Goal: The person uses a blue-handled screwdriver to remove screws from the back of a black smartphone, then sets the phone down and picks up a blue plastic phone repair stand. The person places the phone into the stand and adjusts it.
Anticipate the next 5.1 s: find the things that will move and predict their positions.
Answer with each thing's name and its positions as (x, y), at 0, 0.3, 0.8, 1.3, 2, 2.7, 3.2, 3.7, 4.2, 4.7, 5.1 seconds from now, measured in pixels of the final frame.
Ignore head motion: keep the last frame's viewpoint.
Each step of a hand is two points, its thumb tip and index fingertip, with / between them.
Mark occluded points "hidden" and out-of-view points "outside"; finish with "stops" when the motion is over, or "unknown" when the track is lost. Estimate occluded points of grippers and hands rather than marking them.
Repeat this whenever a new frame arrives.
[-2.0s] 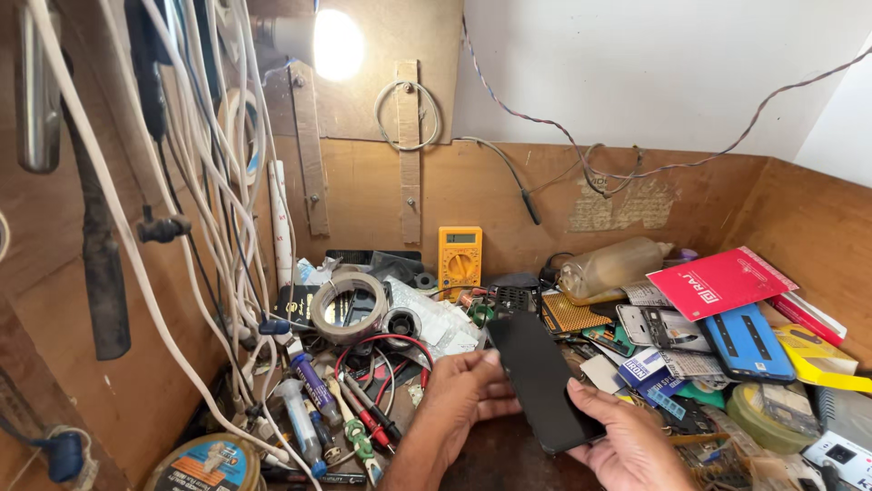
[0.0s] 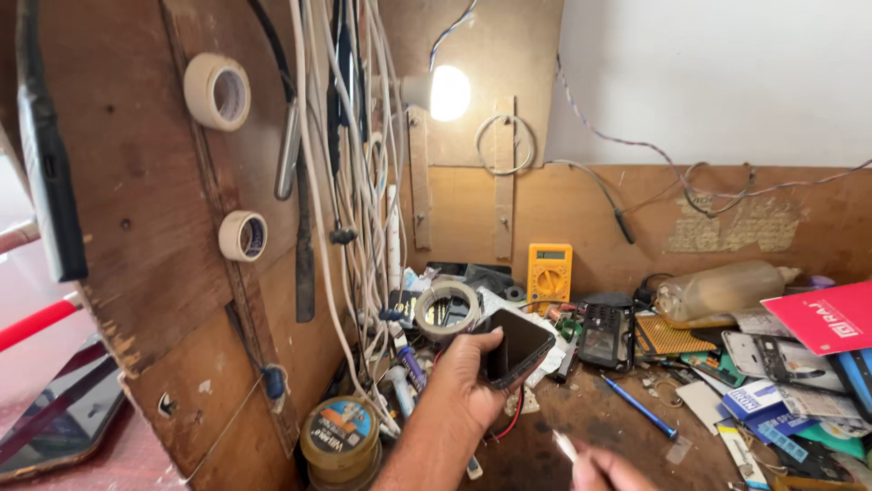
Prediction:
black smartphone: (512, 348) (514, 350) (509, 358) (508, 355) (509, 356) (476, 346) (486, 363) (490, 369) (490, 369) (507, 391) (505, 391)
white charging cable: (567, 447) (565, 386) (554, 393) (554, 404) (553, 416) (498, 447) (473, 458) (477, 463) (478, 463) (495, 475) (487, 481)
left hand: (500, 332)/(507, 325) (502, 332)/(512, 325) (501, 339)/(503, 331) (499, 338)/(495, 334) (508, 344)/(499, 332) (471, 328)/(469, 333) (486, 353)/(481, 347) (489, 361)/(481, 350) (478, 335)/(458, 333) (488, 378)/(480, 361) (509, 419)/(503, 385)
right hand: (564, 451)/(561, 447) (572, 398)/(575, 394) (555, 405)/(560, 394) (554, 412)/(558, 408) (550, 419)/(555, 414) (576, 413)/(580, 416) (565, 419)/(574, 425) (566, 420)/(573, 430) (569, 417)/(574, 424) (570, 418)/(573, 424) (580, 422)/(585, 418)

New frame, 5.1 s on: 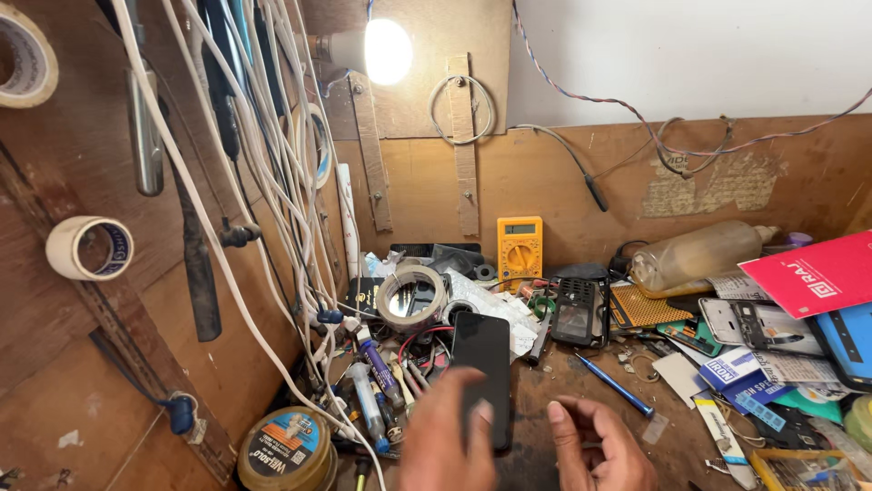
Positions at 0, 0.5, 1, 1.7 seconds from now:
red RAJ packet: (812, 277) (812, 277) (812, 277) (838, 277)
left hand: (481, 413)/(474, 377) (563, 478)/(558, 458) (576, 485)/(568, 468) (560, 478)/(551, 462)
right hand: (558, 407)/(563, 402) (572, 422)/(581, 408) (749, 339)/(752, 333) (829, 296)/(844, 320)

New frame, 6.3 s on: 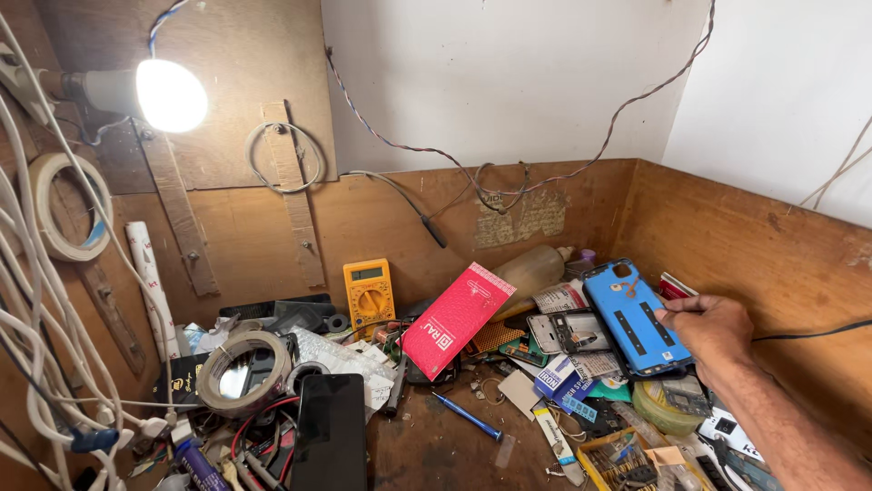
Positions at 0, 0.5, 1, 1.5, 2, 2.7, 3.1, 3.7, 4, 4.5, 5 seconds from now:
blue phone back cover: (636, 318) (647, 294) (524, 371) (459, 423) (460, 428) (465, 434) (461, 430) (459, 439) (461, 437) stops
right hand: (658, 314)/(665, 309) (672, 293)/(677, 286) (548, 363)/(549, 352) (486, 408)/(490, 402) (484, 409)/(486, 405) (489, 413)/(488, 408) (490, 418)/(487, 408) (525, 387)/(526, 383) (629, 334)/(635, 332) (629, 343)/(636, 340) (585, 352)/(581, 343)

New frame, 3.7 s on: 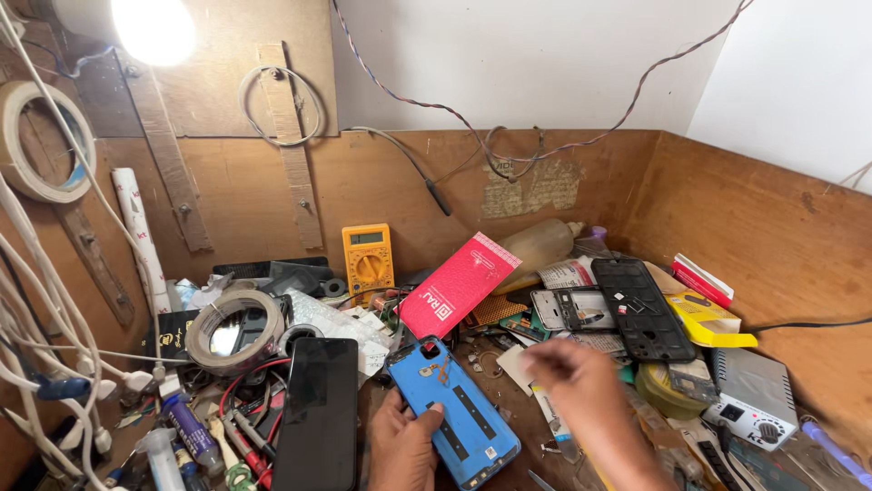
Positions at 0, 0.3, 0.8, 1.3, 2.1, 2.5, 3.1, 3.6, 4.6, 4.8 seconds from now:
blue phone back cover: (455, 412) (458, 411) (460, 412) (462, 407) (457, 406) (462, 407) (476, 412) (488, 417) (487, 429) (488, 428)
left hand: (439, 407)/(425, 374) (441, 408)/(428, 372) (442, 406)/(431, 373) (445, 397)/(437, 365) (433, 393)/(422, 382) (438, 375)/(428, 366) (430, 370)/(418, 333) (438, 380)/(425, 343) (445, 385)/(423, 362) (444, 388)/(422, 365)
right hand: (526, 364)/(527, 360) (636, 316)/(643, 314) (636, 326)/(643, 323) (591, 332)/(586, 323) (480, 375)/(482, 372) (485, 379)/(488, 374) (505, 383)/(497, 370) (500, 382)/(501, 370) (494, 394)/(495, 383) (495, 394)/(497, 382)

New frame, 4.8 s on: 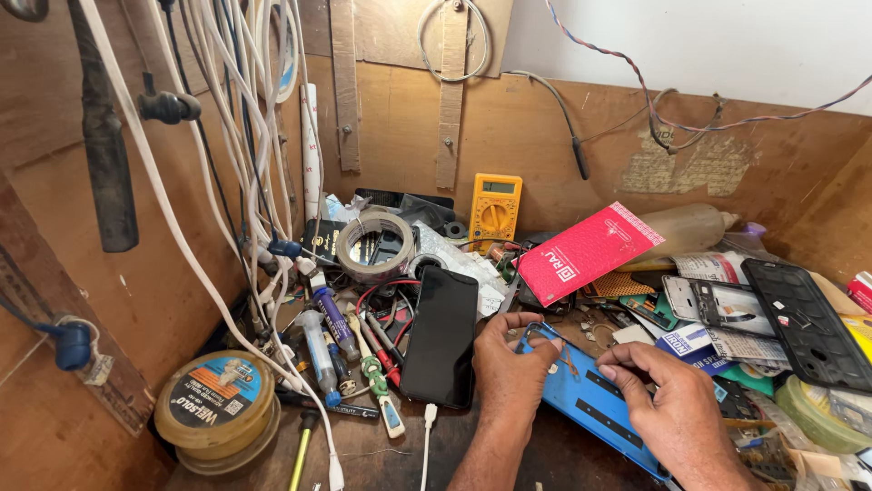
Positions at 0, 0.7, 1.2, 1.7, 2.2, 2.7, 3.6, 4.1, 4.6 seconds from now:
right hand: (606, 369)/(610, 358) (606, 368)/(607, 359) (603, 369)/(607, 358) (612, 357)/(608, 344) (606, 351)/(610, 351) (613, 350)/(609, 348) (608, 355)/(607, 354) (610, 351)/(609, 354) (610, 348)/(612, 351)

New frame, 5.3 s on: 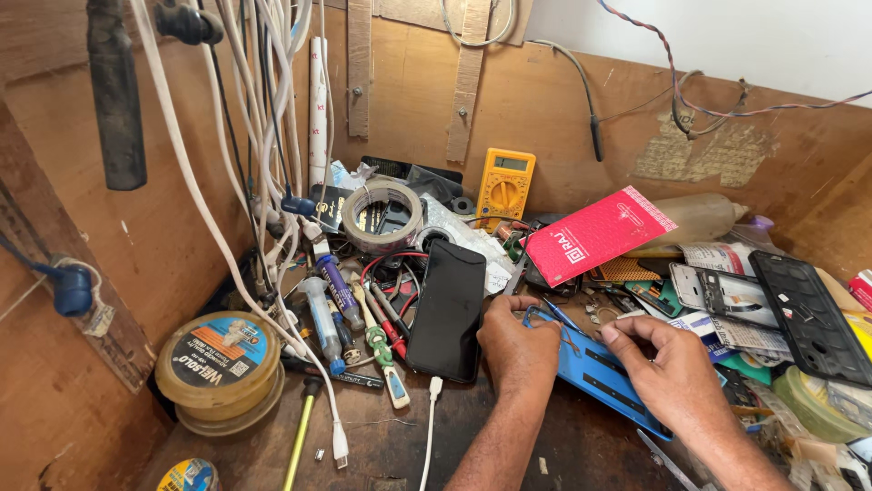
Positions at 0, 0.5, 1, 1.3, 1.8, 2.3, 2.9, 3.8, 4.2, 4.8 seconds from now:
right hand: (607, 333)/(611, 334) (606, 329)/(613, 337) (597, 339)/(611, 342) (605, 340)/(616, 336) (597, 347)/(610, 342) (606, 340)/(615, 336) (611, 342)/(629, 312) (595, 341)/(598, 315) (593, 342)/(594, 326) (594, 342)/(595, 323)

